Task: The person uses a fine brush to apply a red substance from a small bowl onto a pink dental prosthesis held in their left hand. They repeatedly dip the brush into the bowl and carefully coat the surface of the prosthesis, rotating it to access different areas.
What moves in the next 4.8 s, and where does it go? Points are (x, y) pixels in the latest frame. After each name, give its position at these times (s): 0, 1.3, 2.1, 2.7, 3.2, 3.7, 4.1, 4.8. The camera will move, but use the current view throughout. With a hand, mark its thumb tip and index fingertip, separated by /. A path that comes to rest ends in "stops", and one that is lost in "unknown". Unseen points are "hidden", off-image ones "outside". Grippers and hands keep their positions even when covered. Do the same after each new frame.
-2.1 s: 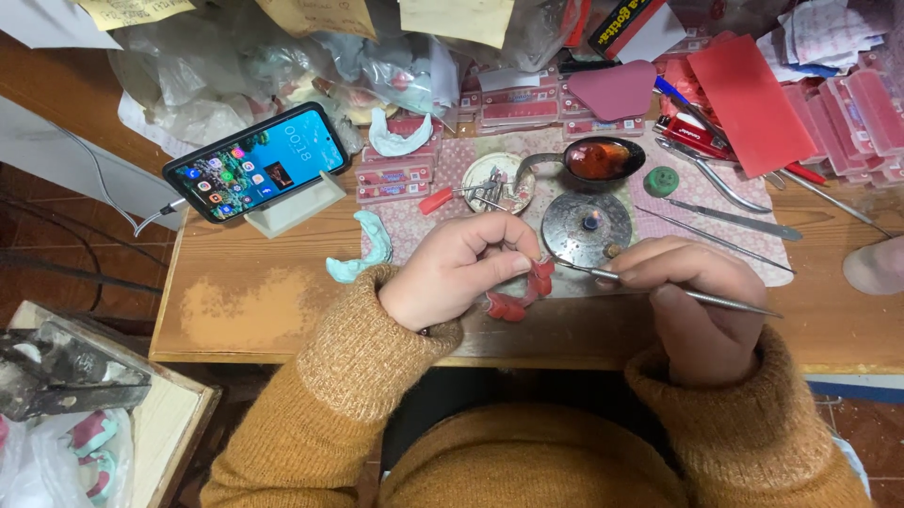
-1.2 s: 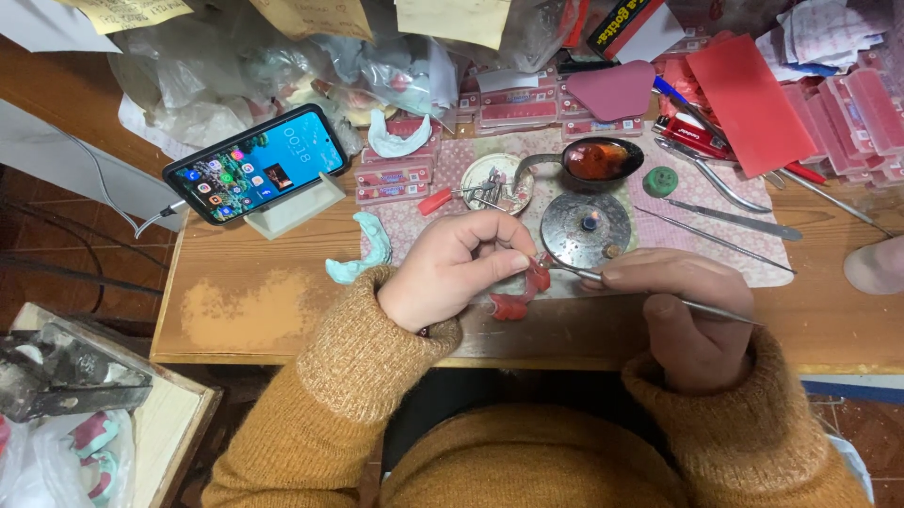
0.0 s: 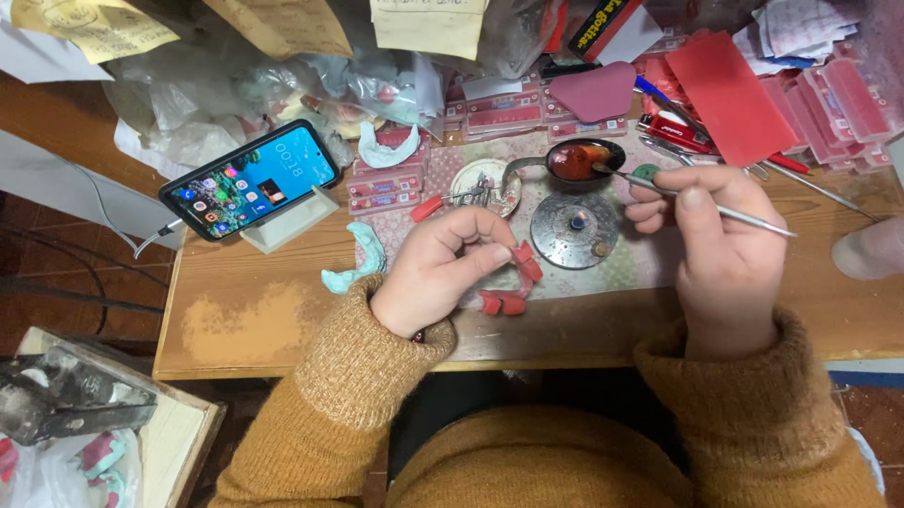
pink dental prosthesis with red wax: (518, 285) (513, 262) (519, 233) (521, 234) (520, 233) (520, 236) (520, 238) (520, 245)
metal wax spatula tool: (691, 200) (660, 235) (673, 239) (671, 239) (672, 240) (670, 240) (670, 240) (635, 271)
left hand: (505, 255)/(511, 248) (500, 238)/(496, 227) (514, 207)/(510, 197) (514, 208)/(510, 200) (514, 208)/(512, 197) (514, 208)/(513, 201) (517, 210)/(516, 203) (518, 218)/(516, 210)
right hand: (694, 185)/(665, 185) (652, 223)/(632, 223) (665, 227)/(640, 224) (668, 228)/(642, 222) (671, 231)/(642, 225) (669, 232)/(641, 226) (668, 232)/(642, 227) (635, 272)/(599, 255)

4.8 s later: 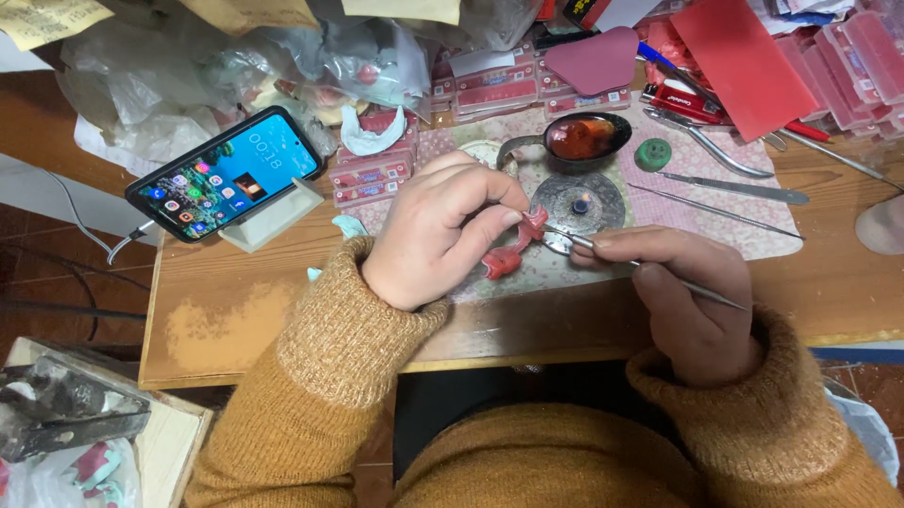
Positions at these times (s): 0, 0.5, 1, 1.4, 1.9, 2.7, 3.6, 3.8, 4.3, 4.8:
metal wax spatula tool: (643, 267) (638, 271) (637, 271) (644, 278) (641, 280) (639, 271) (637, 277) (635, 277) (633, 276) (703, 206)
right hand: (642, 268)/(603, 251) (637, 274)/(601, 257) (633, 271)/(603, 253) (636, 276)/(604, 258) (635, 273)/(602, 258) (629, 267)/(599, 251) (640, 266)/(607, 251) (639, 268)/(606, 251) (623, 268)/(596, 249) (701, 200)/(670, 177)

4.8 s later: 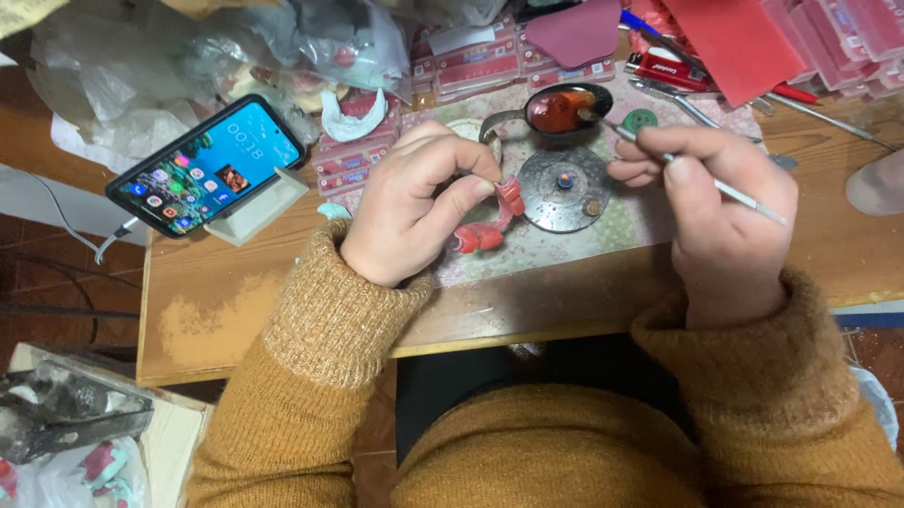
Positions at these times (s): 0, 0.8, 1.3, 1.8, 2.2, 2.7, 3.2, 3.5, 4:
pink dental prosthesis with red wax: (496, 222) (491, 234) (501, 246) (490, 269) (488, 271) (486, 268) (488, 239) (490, 225) (526, 218)
metal wax spatula tool: (684, 168) (715, 178) (651, 244) (640, 240) (632, 247) (632, 241) (695, 137) (702, 148) (600, 218)
left hand: (487, 186)/(485, 176) (484, 196)/(483, 204) (491, 219)/(493, 225) (497, 227)/(498, 223) (493, 228)/(497, 224) (491, 225)/(496, 223) (482, 202)/(487, 198) (475, 189)/(480, 187) (484, 209)/(495, 214)
right hand: (681, 162)/(649, 140) (692, 176)/(663, 171) (655, 248)/(621, 233) (638, 241)/(600, 246) (640, 247)/(607, 254) (641, 243)/(608, 244) (686, 130)/(665, 117) (686, 152)/(664, 148) (546, 260)/(549, 215)

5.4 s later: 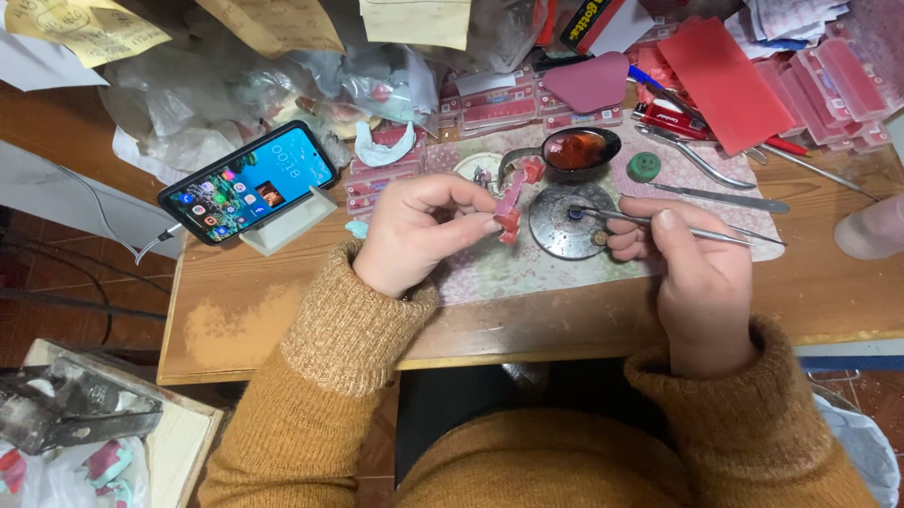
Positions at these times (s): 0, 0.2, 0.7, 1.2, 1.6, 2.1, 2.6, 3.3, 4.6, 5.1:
pink dental prosthesis with red wax: (514, 198) (512, 198) (513, 199) (510, 197) (510, 199) (513, 200) (516, 203) (536, 218) stops
metal wax spatula tool: (662, 226) (661, 229) (663, 236) (663, 237) (663, 238) (664, 240) (663, 238) (626, 273) (639, 271) (636, 274)
left hand: (489, 226)/(490, 209) (488, 226)/(492, 211) (487, 225)/(491, 209) (489, 226)/(490, 210) (488, 228)/(490, 212) (491, 229)/(495, 213) (492, 230)/(496, 215) (510, 242)/(515, 232) (511, 246)/(518, 233) (515, 247)/(522, 235)
right hand: (665, 213)/(630, 207) (662, 219)/(634, 214) (663, 227)/(637, 219) (661, 225)/(640, 219) (665, 223)/(639, 223) (658, 227)/(639, 223) (657, 228)/(640, 223) (633, 272)/(603, 274) stops

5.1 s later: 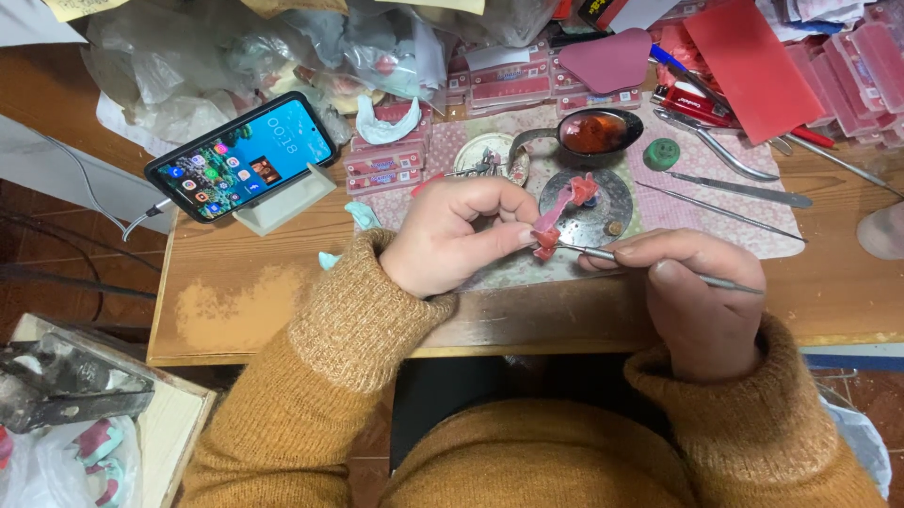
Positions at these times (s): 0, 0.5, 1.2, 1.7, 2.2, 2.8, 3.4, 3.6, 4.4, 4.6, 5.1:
pink dental prosthesis with red wax: (557, 212) (557, 212) (564, 225) (564, 217) (560, 208) (559, 207) (559, 207) (559, 207) (556, 207) (551, 204) (545, 194)
metal wax spatula tool: (658, 268) (662, 266) (662, 267) (673, 267) (661, 281) (664, 278) (657, 278) (657, 279) (662, 277) (707, 246) (735, 175)
left hand: (528, 236)/(536, 224) (528, 235)/(536, 225) (534, 245)/(543, 237) (532, 238)/(540, 229) (528, 232)/(535, 217) (528, 231)/(533, 216) (527, 232)/(535, 219) (527, 232)/(534, 217) (524, 232)/(532, 217) (522, 227)/(530, 213) (520, 219)/(526, 207)
right hand: (656, 265)/(626, 267) (665, 263)/(632, 263) (661, 267)/(638, 268) (680, 269)/(654, 265) (660, 282)/(629, 278) (673, 275)/(640, 275) (658, 275)/(626, 270) (655, 278)/(625, 273) (665, 278)/(634, 269) (704, 237)/(668, 236) (718, 172)/(704, 154)

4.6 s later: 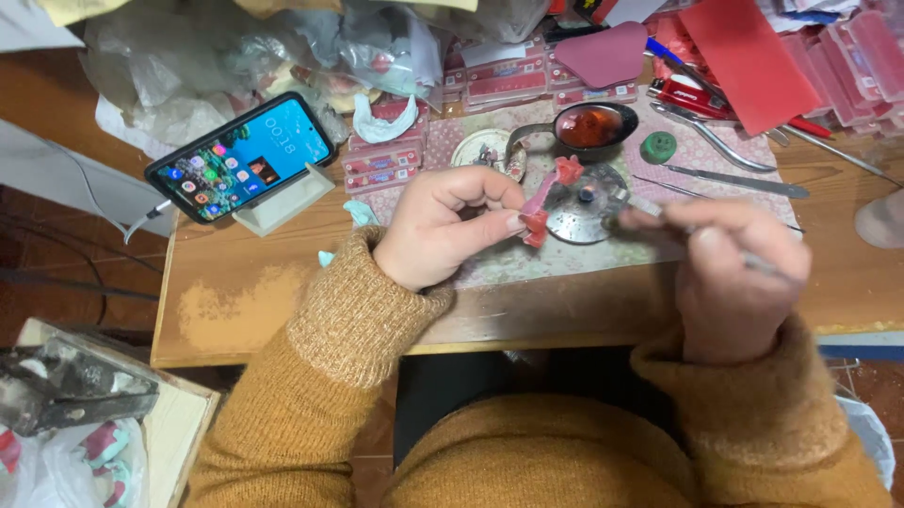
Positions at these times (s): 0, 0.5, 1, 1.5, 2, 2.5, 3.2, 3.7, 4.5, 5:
pink dental prosthesis with red wax: (544, 199) (538, 188) (532, 181) (541, 172) (544, 194) (521, 180) (509, 163) (508, 161) (535, 185) (539, 191)
metal wax spatula tool: (699, 237) (726, 166) (723, 187) (608, 212) (623, 217) (693, 227) (677, 218) stops
left hand: (516, 223)/(523, 208) (513, 215)/(519, 202) (510, 208)/(518, 201) (515, 196)/(524, 193) (526, 226)/(534, 215) (505, 216)/(510, 197) (493, 184)/(506, 176) (486, 168)/(507, 173) (514, 213)/(520, 202) (517, 220)/(523, 211)
right hand: (696, 228)/(660, 228) (709, 164)/(694, 146) (730, 197)/(698, 177) (529, 246)/(594, 216) (561, 249)/(613, 224) (673, 212)/(649, 186) (675, 204)/(649, 200) stops

